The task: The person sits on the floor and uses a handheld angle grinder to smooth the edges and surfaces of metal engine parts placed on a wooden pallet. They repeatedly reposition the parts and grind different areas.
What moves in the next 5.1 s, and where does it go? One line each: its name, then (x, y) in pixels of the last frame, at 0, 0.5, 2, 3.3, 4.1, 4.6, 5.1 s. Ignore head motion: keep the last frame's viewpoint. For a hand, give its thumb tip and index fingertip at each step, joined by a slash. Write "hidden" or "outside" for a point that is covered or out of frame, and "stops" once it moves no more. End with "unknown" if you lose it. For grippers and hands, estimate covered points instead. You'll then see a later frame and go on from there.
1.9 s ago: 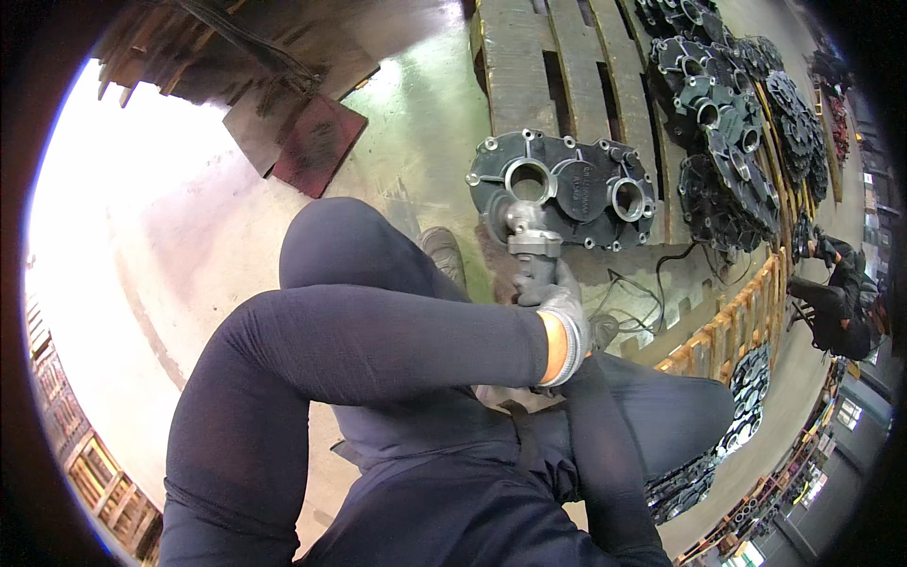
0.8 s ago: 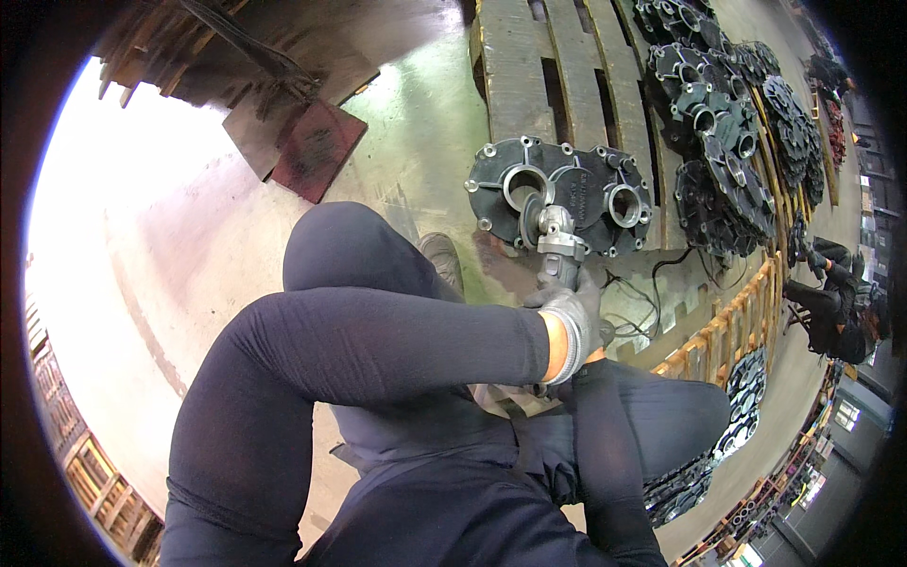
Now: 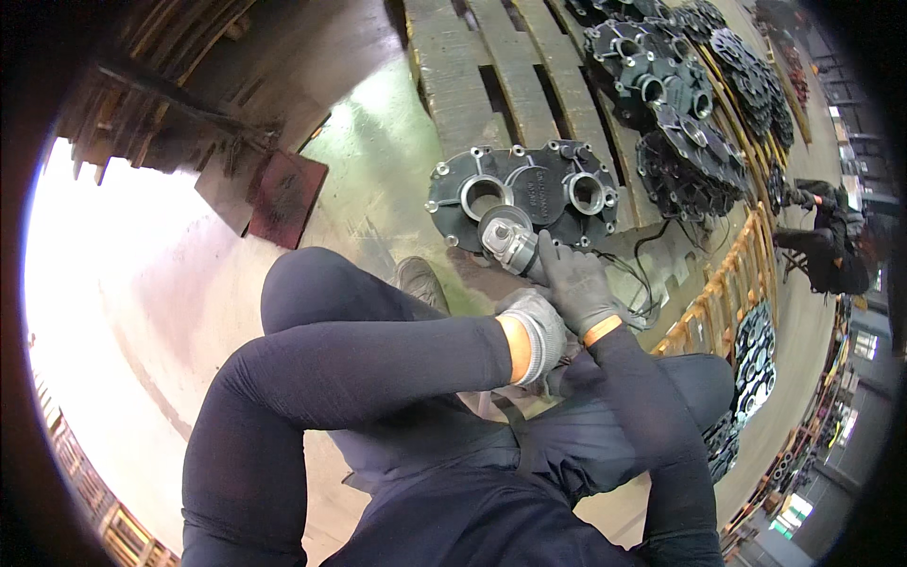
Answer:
grey angle grinder: (533, 262) (642, 278) (632, 266) (637, 266) (633, 264) (652, 236) (639, 220)
left hand: (532, 361)/(534, 352) (537, 365)/(539, 361) (555, 362)/(546, 358) stops
right hand: (542, 284)/(548, 230) (626, 293)/(639, 275) (619, 280)/(645, 261) (625, 279)/(648, 264) (622, 278)/(645, 264) (642, 252)/(663, 236) (633, 240)/(655, 219)

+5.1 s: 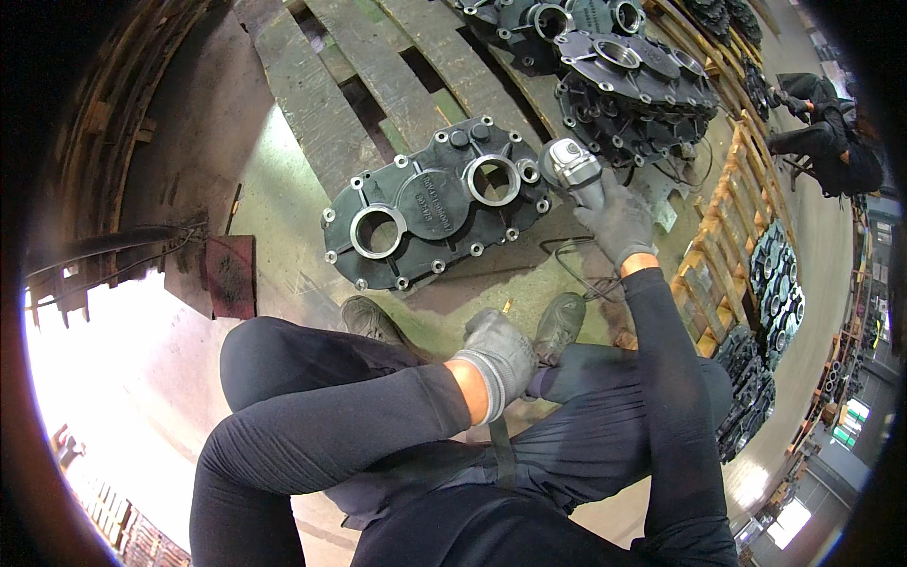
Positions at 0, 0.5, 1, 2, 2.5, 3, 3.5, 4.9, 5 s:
grey angle grinder: (585, 184) (584, 185) (600, 190) (604, 194) (608, 197) (578, 277) (564, 278) (554, 276) (550, 279)
right hand: (583, 211)/(606, 176) (582, 212)/(605, 179) (592, 217)/(615, 186) (592, 220)/(615, 184) (600, 222)/(621, 191) (572, 307)/(594, 260) (556, 306)/(576, 262) (545, 303)/(568, 260) (540, 304)/(565, 261)

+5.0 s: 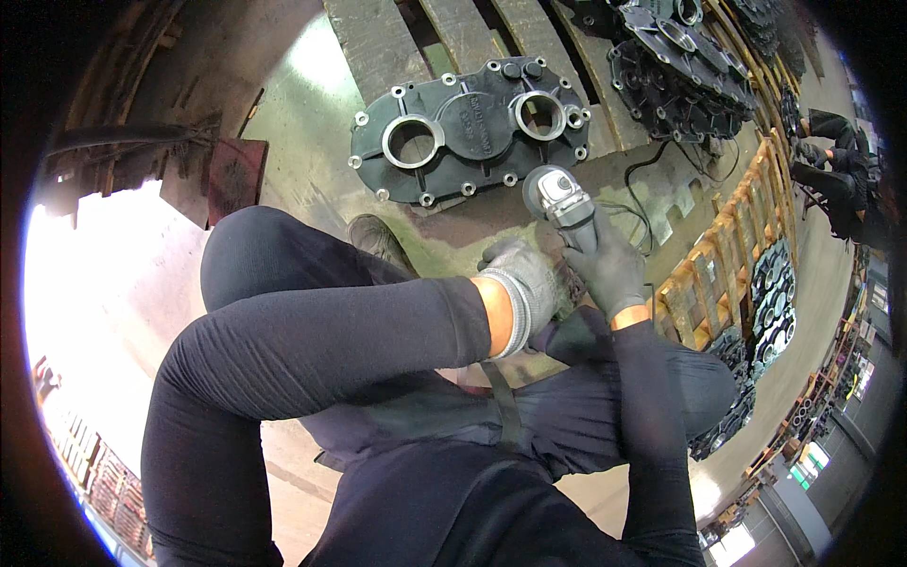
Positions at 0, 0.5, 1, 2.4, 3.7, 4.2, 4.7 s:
grey angle grinder: (577, 224) (588, 224) (593, 231) (556, 232) (556, 239) (559, 243) (523, 242)
left hand: (523, 309)/(523, 302) (523, 310)/(522, 304) (520, 312)/(518, 305) (522, 339)/(525, 315) (516, 335)/(516, 314) (515, 332)/(513, 314) (517, 345)/(513, 331)
right hand: (564, 247)/(593, 211) (576, 251)/(603, 217) (578, 253)/(606, 218) (544, 259)/(570, 216) (544, 266)/(568, 226) (546, 272)/(568, 229) (513, 271)/(534, 229)

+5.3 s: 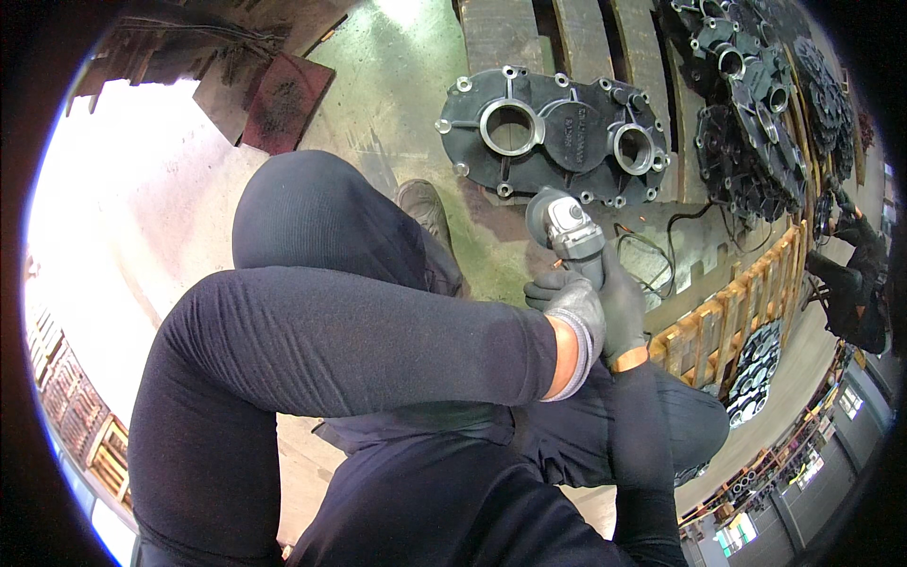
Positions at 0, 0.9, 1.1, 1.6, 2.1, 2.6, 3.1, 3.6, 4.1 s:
grey angle grinder: (582, 255) (577, 249) (581, 268) (578, 253) (577, 248) (563, 260) (531, 244) (543, 249) (552, 250)
left hand: (542, 353)/(543, 336) (551, 349)/(554, 335) (544, 350)/(547, 335) (548, 348)/(550, 336) (547, 349)/(547, 328) (545, 361)/(549, 345) (547, 340)/(548, 328) (570, 351)/(578, 335) (563, 354)/(571, 341)
right hand: (571, 277)/(587, 248) (576, 272)/(585, 247) (575, 288)/(586, 261) (575, 276)/(590, 251) (576, 264)/(583, 247) (573, 269)/(560, 253) (531, 268)/(544, 235) (529, 268)/(538, 233) (530, 269)/(536, 230)

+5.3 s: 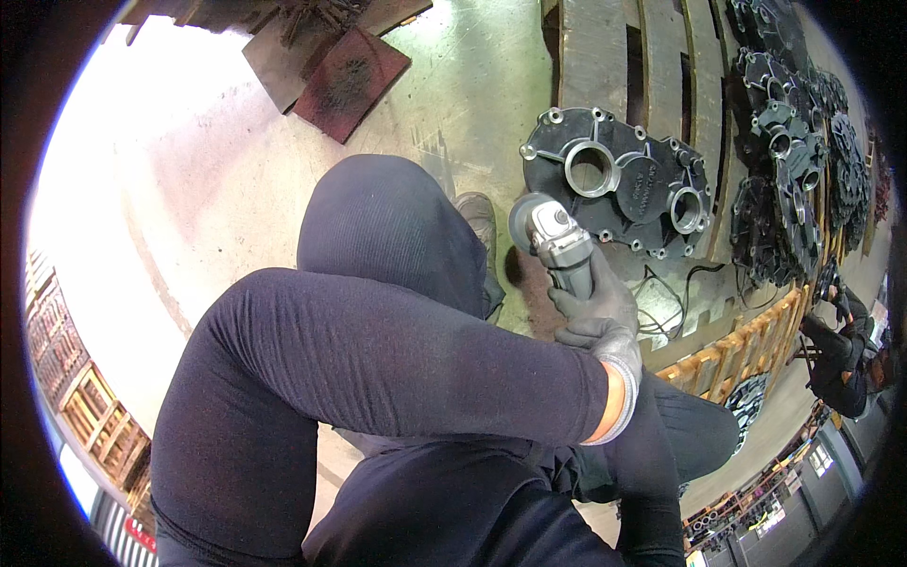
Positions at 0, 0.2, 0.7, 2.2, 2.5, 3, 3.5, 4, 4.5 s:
grey angle grinder: (570, 262) (569, 256) (565, 262) (567, 260) (565, 259) (573, 272) (559, 221) (555, 214) (554, 214)
left hand: (586, 393)/(588, 382) (586, 386)/(587, 374) (590, 387)/(593, 375) (593, 385)/(592, 378) (592, 380)/(592, 370) (579, 397)/(584, 387) (578, 406)/(575, 385) (581, 403)/(566, 371) (572, 409)/(561, 373)
right hand: (556, 296)/(580, 247) (556, 288)/(579, 242) (556, 293)/(577, 244) (549, 296)/(579, 241) (548, 297)/(577, 241) (558, 307)/(583, 254) (545, 257)/(574, 206) (539, 246)/(571, 201) (540, 248)/(571, 203)

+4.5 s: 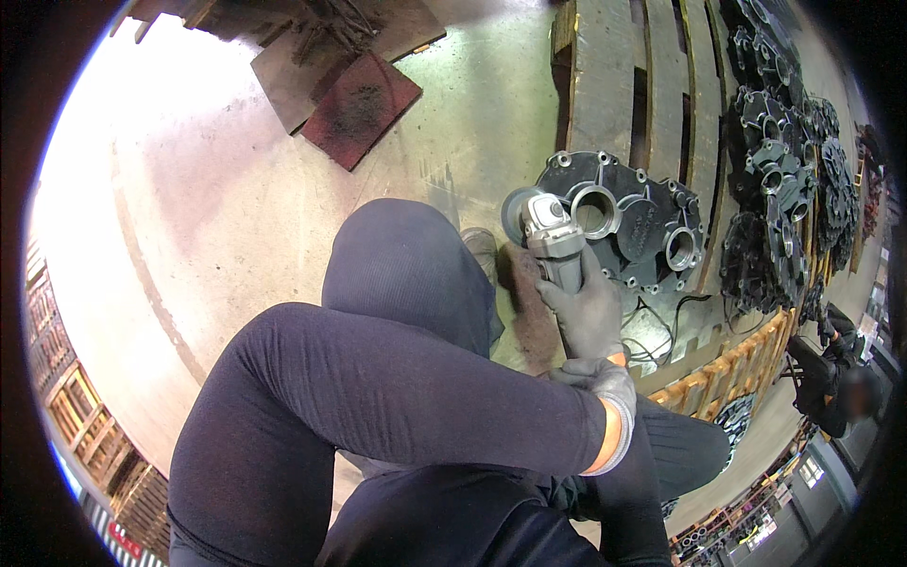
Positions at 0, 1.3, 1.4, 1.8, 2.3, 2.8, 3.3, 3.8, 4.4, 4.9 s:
grey angle grinder: (560, 255) (542, 258) (544, 264) (711, 328) (777, 383) (767, 402) (762, 411) (766, 415) (766, 404) (757, 405)
dark metal gearbox cover with two bores: (624, 223) (624, 223) (624, 223) (624, 223) (624, 223) (625, 219) (653, 244) (632, 218) (655, 235) (673, 241)
left hand: (571, 437)/(560, 403) (560, 430)/(566, 412) (558, 427)/(566, 417) (556, 393)/(562, 384) (508, 183)/(478, 180) (506, 161)/(505, 160) (637, 218)/(628, 187) (654, 212)/(654, 200) (632, 256)/(642, 261) (608, 219)/(620, 216)
right hand: (546, 288)/(576, 244) (528, 287)/(559, 240) (528, 295)/(561, 247) (695, 337)/(704, 318) (802, 382)/(798, 356) (786, 404)/(782, 378) (786, 413)/(777, 388) (784, 417)/(776, 394) (786, 404)/(774, 381) (770, 403)/(760, 385)

